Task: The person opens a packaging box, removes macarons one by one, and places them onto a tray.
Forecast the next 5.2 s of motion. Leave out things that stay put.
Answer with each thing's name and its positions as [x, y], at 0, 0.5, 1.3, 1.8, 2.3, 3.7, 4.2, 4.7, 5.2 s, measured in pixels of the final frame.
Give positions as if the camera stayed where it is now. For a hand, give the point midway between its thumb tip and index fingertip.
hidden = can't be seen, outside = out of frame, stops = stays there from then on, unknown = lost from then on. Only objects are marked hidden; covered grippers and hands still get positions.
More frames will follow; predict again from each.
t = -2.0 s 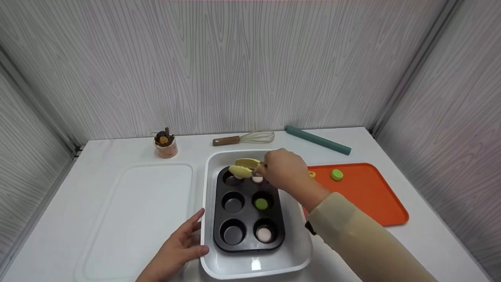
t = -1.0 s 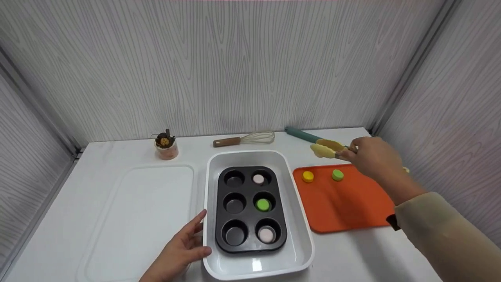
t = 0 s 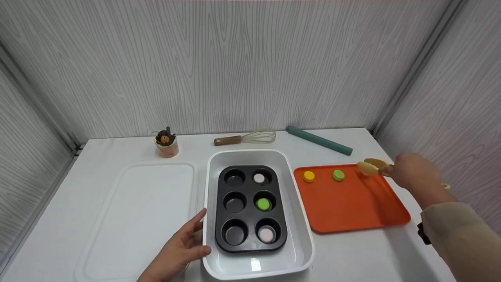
yellow-tipped tongs: [382, 168] [382, 173] [367, 165] [341, 175] [315, 198] [299, 225] stops
pale pink macaron: [362, 164] [362, 170] [366, 174] stops
right hand: [384, 170] [385, 175] [373, 168] [343, 172] [317, 193] [297, 220] [296, 222] stops

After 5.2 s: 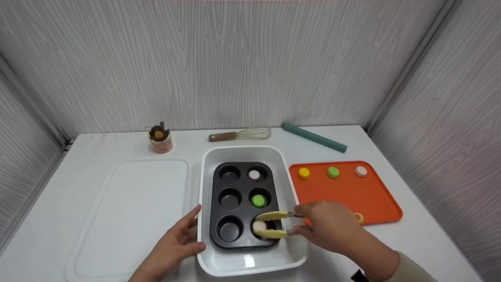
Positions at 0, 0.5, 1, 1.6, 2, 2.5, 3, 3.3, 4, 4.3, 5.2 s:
yellow-tipped tongs: [291, 223] [299, 218] [322, 203] [356, 194] [356, 204] [350, 216] [350, 216] [350, 208] [311, 195] [296, 193] [286, 196]
pale pink macaron: [259, 226] [263, 219] [282, 198] [316, 185] [320, 196] [317, 210] stops
right hand: [290, 220] [298, 214] [324, 199] [357, 191] [356, 202] [351, 212] [348, 213] [349, 204] [314, 191] [296, 188] [286, 192]

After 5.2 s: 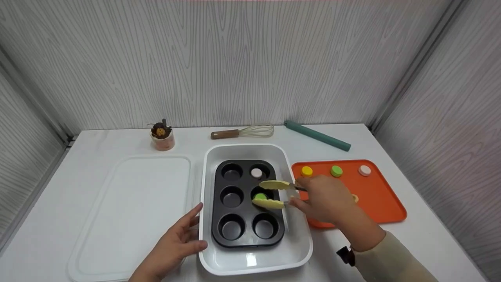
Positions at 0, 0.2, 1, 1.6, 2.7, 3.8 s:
yellow-tipped tongs: [289, 195] [289, 194] [287, 195] [285, 196] [353, 182] [384, 215]
green macaron: [261, 197] [261, 197] [261, 195] [259, 195] [318, 173] [353, 207]
right hand: [288, 191] [288, 190] [287, 190] [285, 191] [353, 180] [386, 217]

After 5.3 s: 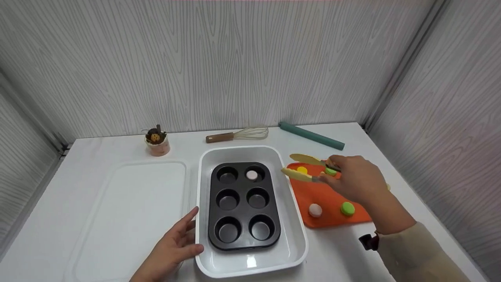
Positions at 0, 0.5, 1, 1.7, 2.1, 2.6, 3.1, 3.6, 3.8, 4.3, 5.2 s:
yellow-tipped tongs: [317, 171] [288, 169] [275, 171] [270, 173] [272, 174] [281, 165] [314, 159] [355, 168] [370, 176] [399, 195] [410, 208]
pale pink macaron: [251, 175] [251, 175] [251, 175] [251, 173] [251, 172] [258, 163] [293, 165] [328, 167] [342, 168] [369, 186] [378, 200]
right hand: [319, 168] [290, 165] [277, 169] [273, 172] [273, 172] [282, 165] [315, 162] [356, 169] [371, 178] [399, 200] [412, 209]

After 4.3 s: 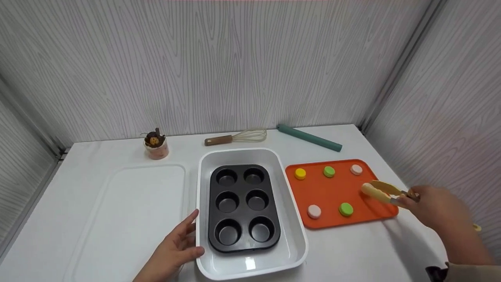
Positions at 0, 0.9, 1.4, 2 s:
yellow-tipped tongs: [396, 196] [407, 208] [397, 214] [388, 224]
pale pink macaron: [367, 187] [376, 201] stops
right hand: [396, 200] [409, 209] [400, 212] [400, 218]

